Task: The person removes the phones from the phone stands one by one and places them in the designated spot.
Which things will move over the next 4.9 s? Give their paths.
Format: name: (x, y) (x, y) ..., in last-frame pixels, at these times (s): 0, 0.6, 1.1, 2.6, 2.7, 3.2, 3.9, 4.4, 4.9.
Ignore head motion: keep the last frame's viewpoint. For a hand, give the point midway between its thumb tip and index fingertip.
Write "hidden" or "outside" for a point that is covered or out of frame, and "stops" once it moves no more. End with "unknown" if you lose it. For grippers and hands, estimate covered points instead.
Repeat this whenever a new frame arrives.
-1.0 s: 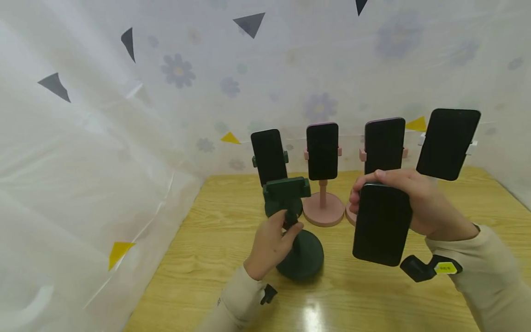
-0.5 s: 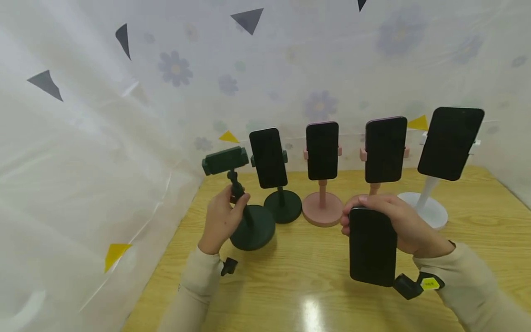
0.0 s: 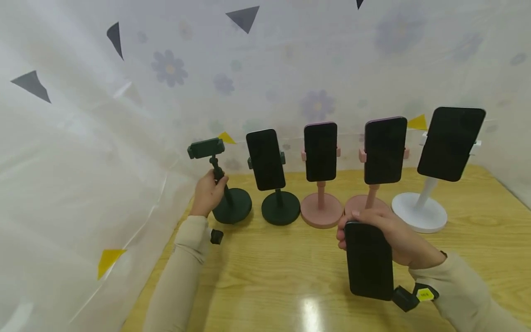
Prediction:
black smartphone: (369, 261) (366, 265) (363, 267) (349, 257) (347, 257) (335, 254) (327, 248) (289, 246) (232, 244)
left hand: (228, 175) (233, 174) (231, 177) (307, 248) (315, 253) (336, 263) (328, 257) (288, 259) (235, 254)
right hand: (350, 221) (347, 226) (345, 228) (344, 215) (342, 214) (335, 211) (327, 211) (308, 222) (308, 233)

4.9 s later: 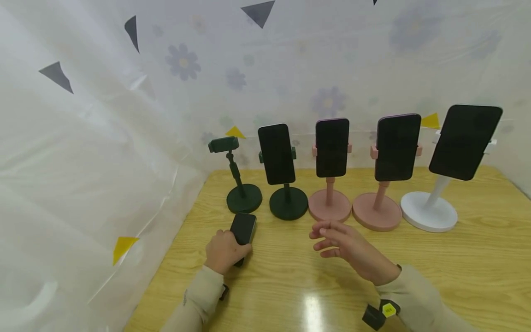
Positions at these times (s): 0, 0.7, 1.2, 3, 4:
black smartphone: (241, 237) (237, 232) (237, 226) stops
left hand: (244, 247) (240, 243) (242, 236) (288, 173) (295, 181)
right hand: (318, 228) (323, 234) (325, 235) (346, 246) (355, 253)

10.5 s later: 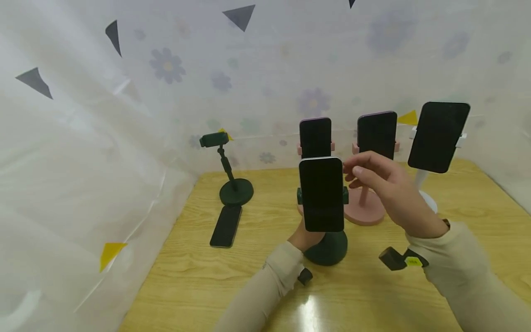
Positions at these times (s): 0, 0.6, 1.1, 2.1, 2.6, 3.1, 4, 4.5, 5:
right hand: (353, 170) (310, 165) (305, 162) (309, 162) (308, 163) (307, 163) (304, 157) stops

